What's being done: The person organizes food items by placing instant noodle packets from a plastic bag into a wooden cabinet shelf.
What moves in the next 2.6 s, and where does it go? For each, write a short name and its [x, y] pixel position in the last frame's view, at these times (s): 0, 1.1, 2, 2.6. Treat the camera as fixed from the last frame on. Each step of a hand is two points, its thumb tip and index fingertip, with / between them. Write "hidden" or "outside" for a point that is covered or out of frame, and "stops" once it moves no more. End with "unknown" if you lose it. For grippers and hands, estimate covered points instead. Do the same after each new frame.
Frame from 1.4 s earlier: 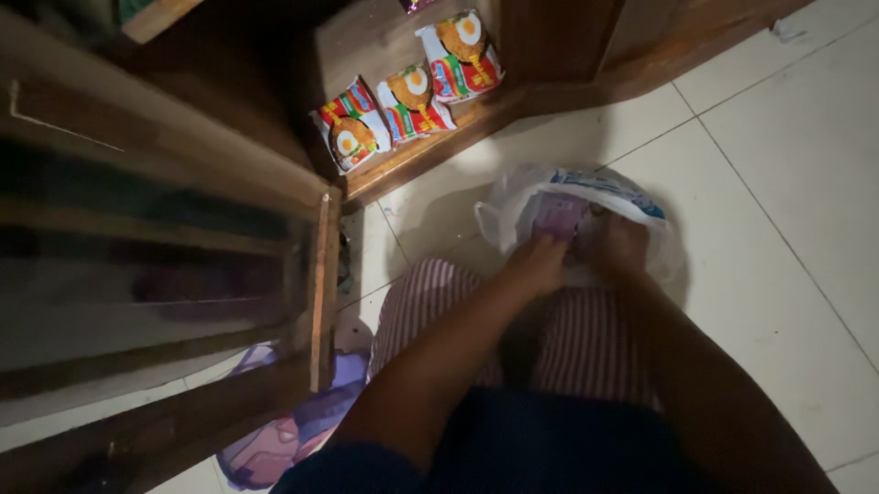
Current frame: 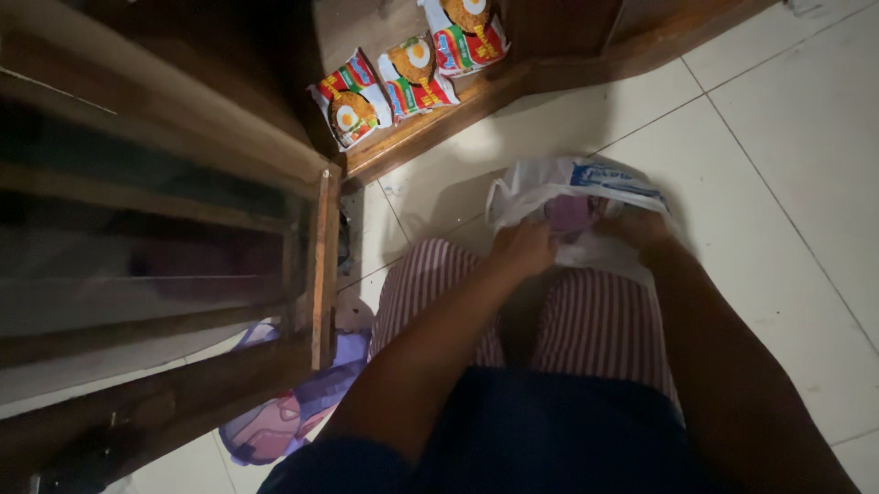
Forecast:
white plastic bag: [577, 213] [559, 202] stops
instant noodle packet: hidden [572, 203] [524, 144] [489, 94]
left hand: [556, 241]/[544, 230] [554, 180]/[550, 183] [513, 127]/[511, 127] [464, 80]/[468, 83]
right hand: [594, 229]/[610, 209] [563, 211]/[584, 187] [538, 149]/[540, 112] [516, 93]/[524, 82]

